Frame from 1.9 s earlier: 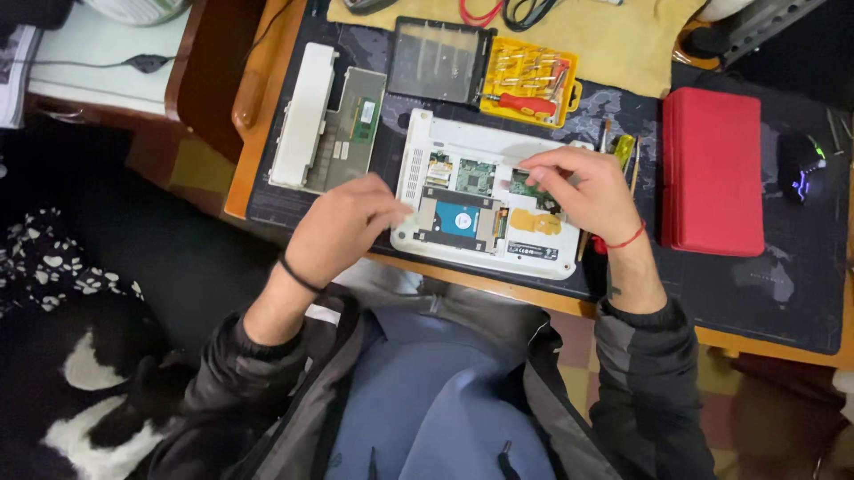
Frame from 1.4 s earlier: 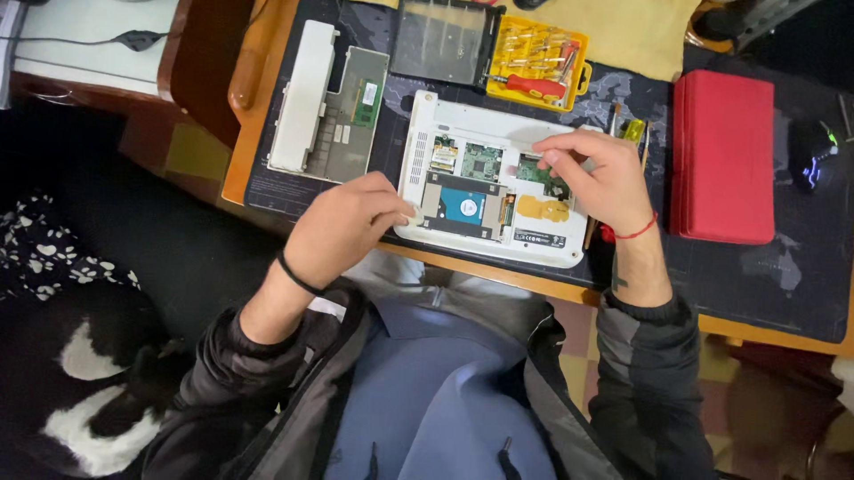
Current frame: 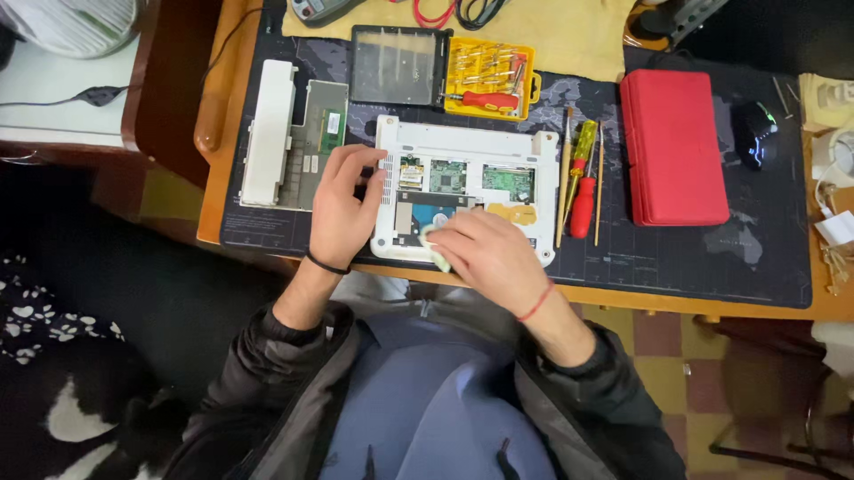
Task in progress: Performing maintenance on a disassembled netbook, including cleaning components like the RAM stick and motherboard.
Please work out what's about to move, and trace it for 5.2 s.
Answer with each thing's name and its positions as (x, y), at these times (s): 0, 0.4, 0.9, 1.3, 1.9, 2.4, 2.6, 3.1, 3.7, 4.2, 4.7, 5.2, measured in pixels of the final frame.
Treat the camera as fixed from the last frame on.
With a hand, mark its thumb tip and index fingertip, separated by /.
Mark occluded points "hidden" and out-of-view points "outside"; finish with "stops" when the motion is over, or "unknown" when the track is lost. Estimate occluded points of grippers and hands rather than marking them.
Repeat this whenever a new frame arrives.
small pale cleaning cloth: (434, 247) (531, 234) (518, 213) (514, 219) (525, 234) (549, 220) (530, 238) (551, 175) (507, 154) (451, 170) (459, 154) (463, 168)
left hand: (378, 170)/(384, 154) (380, 171)/(383, 155) (383, 169)/(385, 150) (385, 171)/(386, 153) (382, 169)/(385, 150) (383, 169)/(386, 149) (384, 169)/(385, 150) (385, 169)/(386, 150) (403, 174)/(416, 163) (440, 171)/(436, 154) (462, 173)/(446, 136) (446, 162)/(466, 148)
right hand: (432, 243)/(430, 241) (535, 230)/(529, 223) (520, 207)/(514, 204) (516, 215)/(513, 213) (530, 234)/(521, 235) (559, 215)/(551, 214) (536, 234)/(529, 235) (553, 165)/(551, 161) (512, 146)/(512, 134) (468, 179)/(473, 159) (472, 164)/(473, 145) (473, 171)/(493, 170)

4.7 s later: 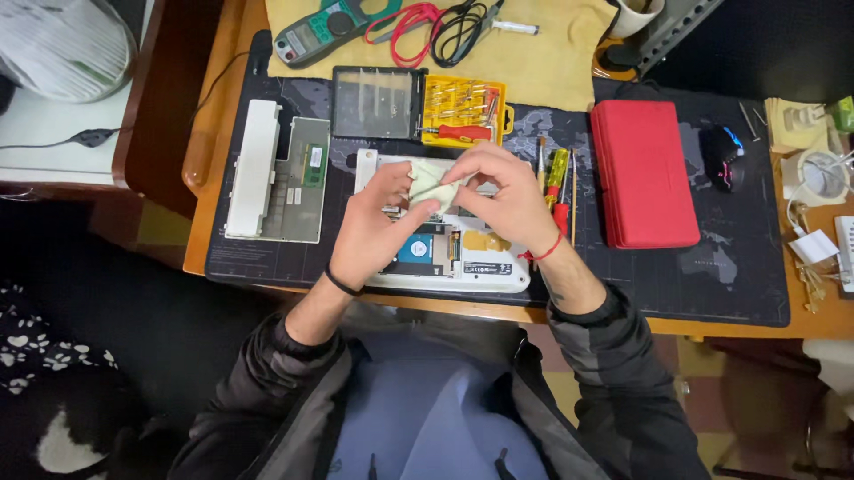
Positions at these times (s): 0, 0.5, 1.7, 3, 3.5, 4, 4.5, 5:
small pale cleaning cloth: (432, 184) (436, 198) (456, 185) (439, 192) (492, 134) (534, 84) (511, 55) (512, 62)
left hand: (435, 202)/(420, 167) (419, 192)/(437, 179) (446, 192)/(454, 184) (427, 186)/(436, 172) (364, 175)/(369, 164) (371, 179)/(374, 166) (364, 173)/(368, 165) (356, 171)/(364, 166)
right hand: (446, 193)/(445, 176) (446, 200)/(464, 199) (459, 185)/(467, 170) (445, 194)/(444, 180) (508, 134)/(507, 120) (550, 78)/(547, 81) (527, 51)/(523, 42) (531, 133)/(525, 119)

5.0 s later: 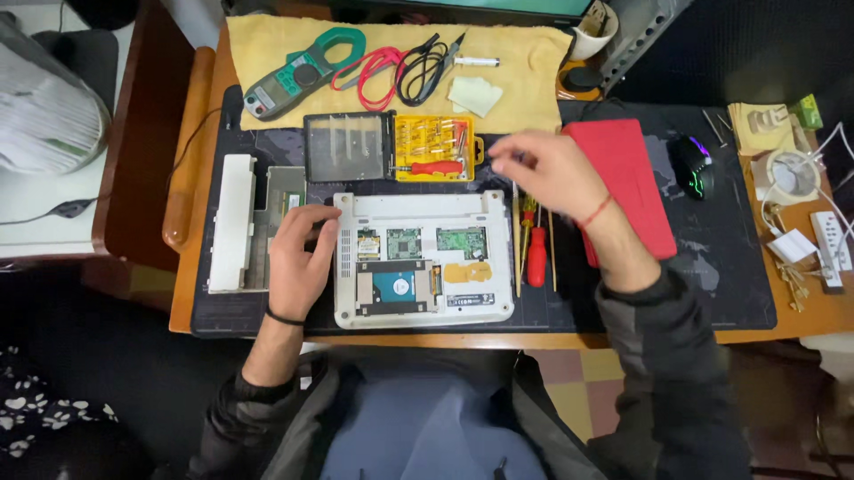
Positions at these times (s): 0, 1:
left hand: (330, 220)/(338, 214) (342, 283)/(331, 270)
right hand: (498, 167)/(491, 154) (472, 292)/(472, 271)

